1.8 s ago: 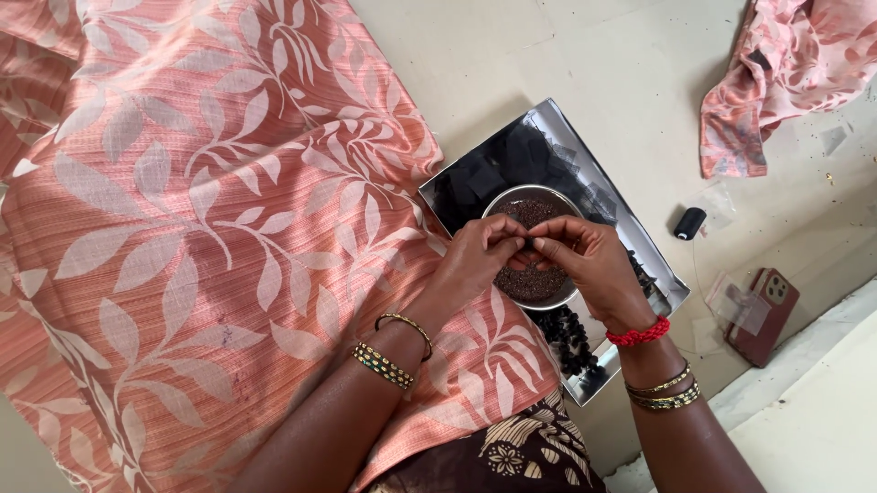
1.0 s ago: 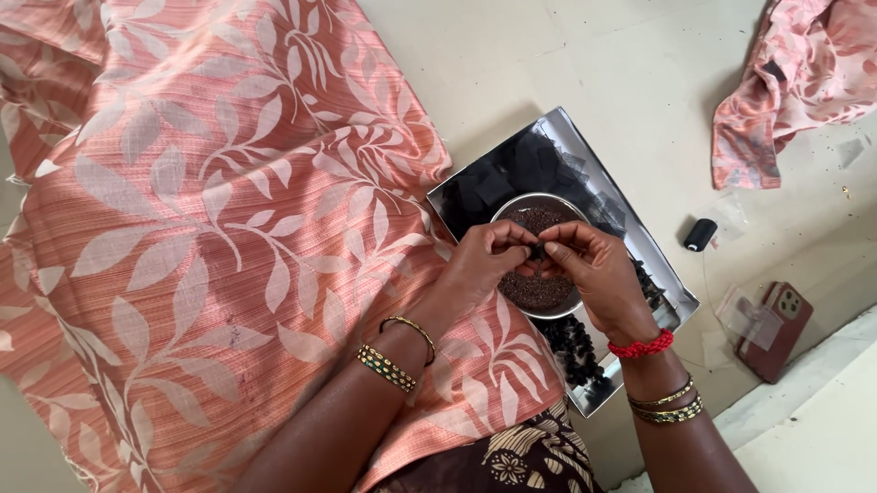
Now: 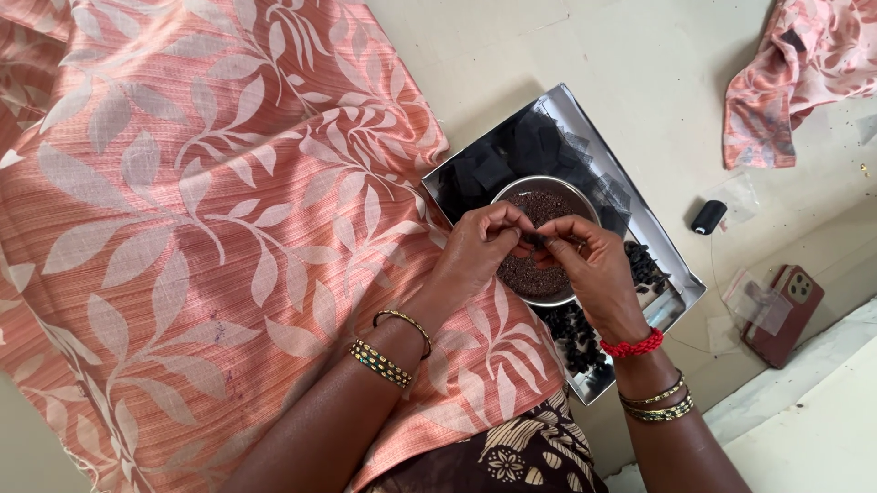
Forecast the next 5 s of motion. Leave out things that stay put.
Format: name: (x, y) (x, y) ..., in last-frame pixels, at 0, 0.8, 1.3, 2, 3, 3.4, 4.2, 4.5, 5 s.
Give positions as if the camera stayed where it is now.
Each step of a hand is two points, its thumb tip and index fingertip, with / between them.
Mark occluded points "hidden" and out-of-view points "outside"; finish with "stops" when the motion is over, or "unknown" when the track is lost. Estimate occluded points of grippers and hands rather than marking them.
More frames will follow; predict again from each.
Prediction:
small black ribbon piece: (532, 240) (541, 242) (540, 229) (536, 236) (556, 231) (554, 236) (553, 227) stops
left hand: (521, 230)/(530, 231) (532, 243)/(534, 232) (534, 224)/(539, 223) (533, 237)/(538, 231) (544, 234)/(552, 229) (545, 232)/(551, 229) (548, 233)/(552, 218) (548, 229)/(548, 213) (547, 219)/(558, 214)
right hand: (546, 238)/(539, 233) (553, 240)/(548, 235) (547, 270)/(551, 261) (558, 281)/(554, 281) (563, 232)/(566, 220) (562, 242)/(559, 235) (562, 228)/(559, 220) (565, 226)/(560, 218) (559, 236)/(559, 219)

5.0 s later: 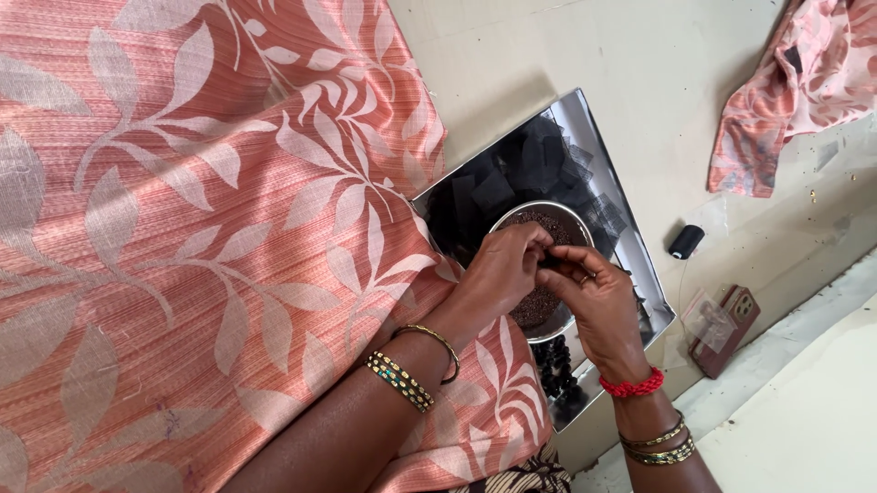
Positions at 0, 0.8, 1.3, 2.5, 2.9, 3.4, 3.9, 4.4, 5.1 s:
small black ribbon piece: (547, 260) (562, 254) (561, 262) (563, 259) (564, 257) (570, 260) (566, 263) (572, 262) (565, 250)
left hand: (535, 250)/(547, 243) (554, 258)/(556, 254) (556, 260)/(559, 258) (556, 260)/(554, 251) (561, 255)/(562, 252) (563, 269)/(562, 264) (558, 252)/(560, 259) (560, 268)/(562, 262) (561, 260)/(559, 251)
right hand: (548, 274)/(548, 252) (569, 267)/(566, 242) (565, 272)/(561, 261) (569, 265)/(565, 247) (572, 263)/(568, 256) (585, 264)/(577, 257) (575, 264)/(575, 256) (586, 263)/(579, 256) (573, 254)/(572, 245)

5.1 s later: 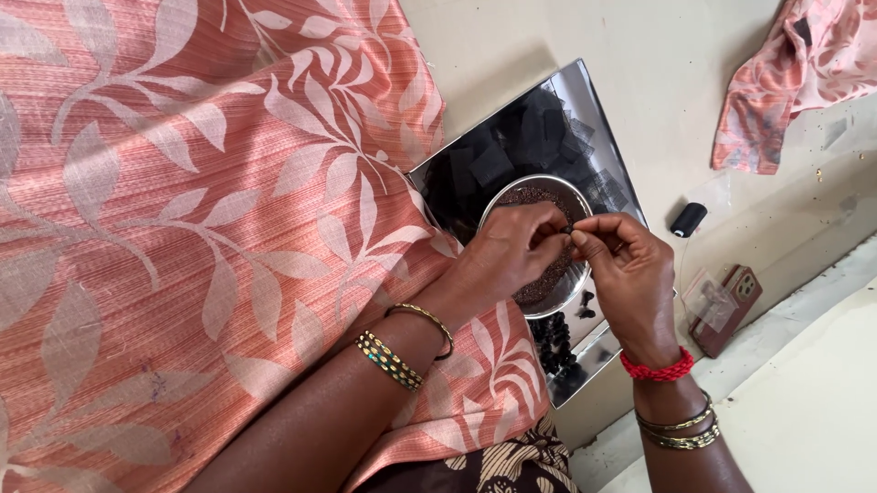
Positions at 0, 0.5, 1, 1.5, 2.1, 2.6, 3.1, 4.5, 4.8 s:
small black ribbon piece: (569, 231) (565, 234) (562, 242) (562, 236) (561, 244) (625, 262) hidden hidden hidden
small black ribbon piece: hidden hidden hidden hidden hidden hidden (510, 149) (523, 224) (525, 236)
left hand: (565, 241)/(563, 232) (560, 221)/(566, 234) (552, 242)/(557, 233) (559, 221)/(565, 212) (557, 256)/(558, 248) (540, 253)/(534, 241) (526, 238)/(523, 233) (511, 223)/(523, 220) (516, 230)/(526, 231)
right hand: (577, 235)/(576, 226) (581, 234)/(582, 227) (569, 244)/(567, 234) (568, 240)/(569, 228) (570, 247)/(572, 235) (630, 265)/(625, 255) (501, 156)/(505, 135) (544, 278)/(535, 270) (571, 250)/(564, 237)

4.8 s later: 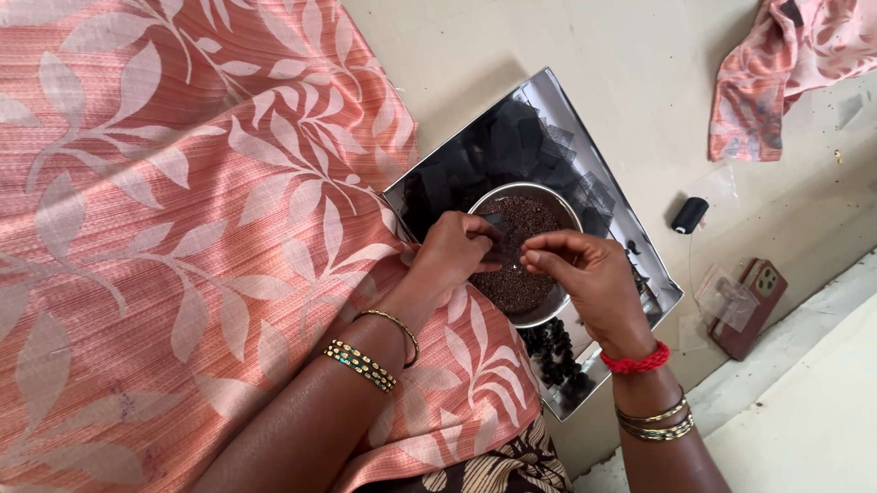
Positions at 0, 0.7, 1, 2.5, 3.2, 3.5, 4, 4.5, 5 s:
small black ribbon piece: (502, 246) (507, 244) (507, 245) (501, 246) (505, 244) (510, 245) (511, 242) (509, 239) (513, 233)
left hand: (492, 241)/(503, 242) (495, 240)/(508, 239) (491, 241)/(503, 240) (493, 243)/(505, 242) (490, 235)/(500, 231) (495, 234)/(509, 235) (498, 228)/(505, 237) (498, 232)/(506, 237) (522, 253)/(522, 232)
right hand: (535, 256)/(529, 244) (539, 268)/(535, 258) (512, 296)/(513, 287) (523, 245)/(520, 234) (526, 249)/(520, 238) (534, 243)/(523, 236) (536, 248)/(524, 234) (527, 245)/(521, 237) (540, 239)/(534, 231)

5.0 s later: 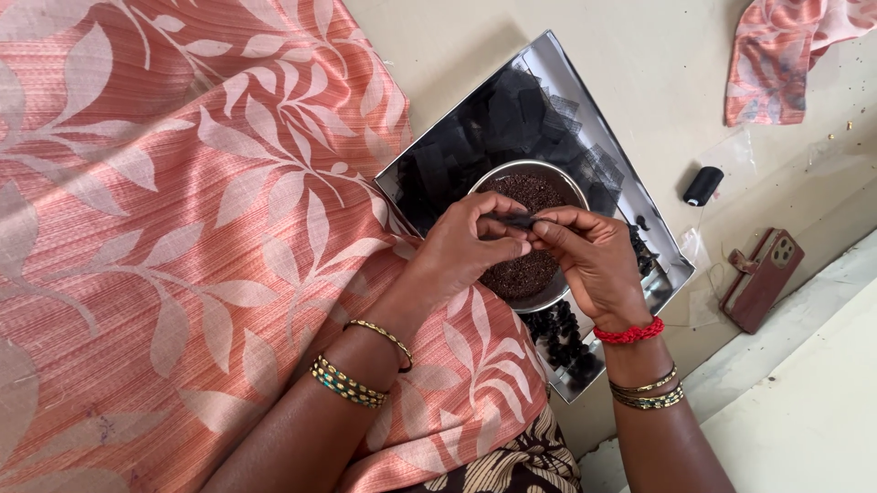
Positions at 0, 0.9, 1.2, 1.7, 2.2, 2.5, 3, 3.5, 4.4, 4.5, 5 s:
small black ribbon piece: (518, 220) (519, 225) (520, 228) (528, 225) (524, 242) (535, 240) (535, 254) (543, 248) (531, 256) (532, 250) (517, 244)
left hand: (527, 243)/(527, 220) (514, 231)/(509, 215) (516, 234)/(515, 202) (519, 232)/(519, 209) (525, 232)/(526, 220) (527, 235)/(533, 225) (527, 262)/(530, 250) (535, 262)/(548, 227) (526, 276)/(531, 266) (526, 257)/(531, 250) (512, 243)/(517, 235)
right hand: (546, 226)/(541, 217) (527, 235)/(522, 223) (525, 240)/(521, 227) (535, 245)/(528, 231) (528, 259)/(523, 238) (547, 246)/(544, 233) (547, 258)/(537, 251) (558, 241)/(552, 236) (543, 244)/(550, 239) (539, 250)/(549, 241) (527, 253)/(532, 249)

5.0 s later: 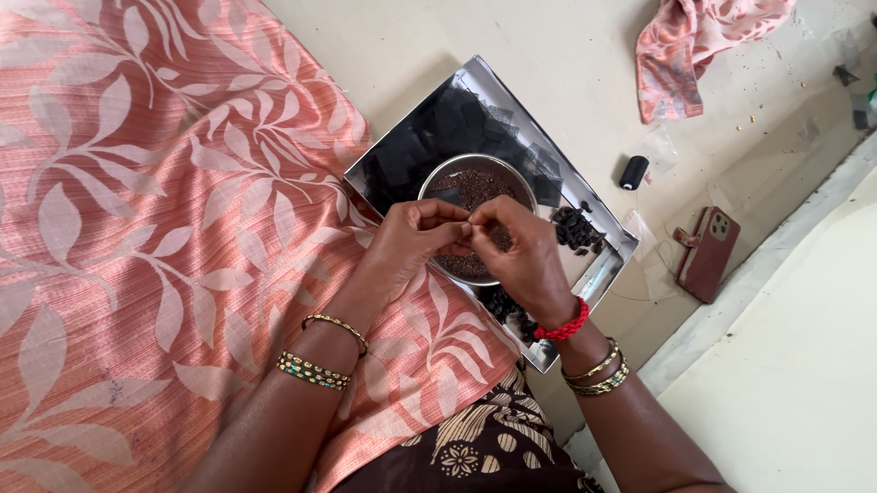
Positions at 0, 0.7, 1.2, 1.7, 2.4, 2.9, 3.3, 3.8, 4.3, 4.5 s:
small black ribbon piece: (469, 225) (479, 224) (476, 233) (572, 229) hidden hidden hidden hidden hidden hidden
small black ribbon piece: hidden hidden hidden (550, 196) (545, 187) (501, 205) stops
small black ribbon piece: hidden hidden hidden hidden hidden hidden (494, 128) (483, 132) (438, 203) (445, 203)
left hand: (466, 226)/(471, 221) (470, 225)/(467, 195) (465, 234)/(472, 234) (467, 253)/(466, 236) (453, 229)/(456, 221) (449, 226)/(449, 215) (447, 220)/(450, 213) (440, 197)/(435, 182) (421, 189)/(429, 185) (429, 196)/(439, 193)
right hand: (476, 229)/(479, 225) (484, 226)/(496, 213) (479, 234)/(485, 226) (577, 234)/(572, 227) (551, 170)/(550, 170) (584, 169)/(584, 169) (485, 131)/(502, 121) (498, 129)/(495, 118) (471, 205)/(468, 198) (470, 267)/(472, 245)

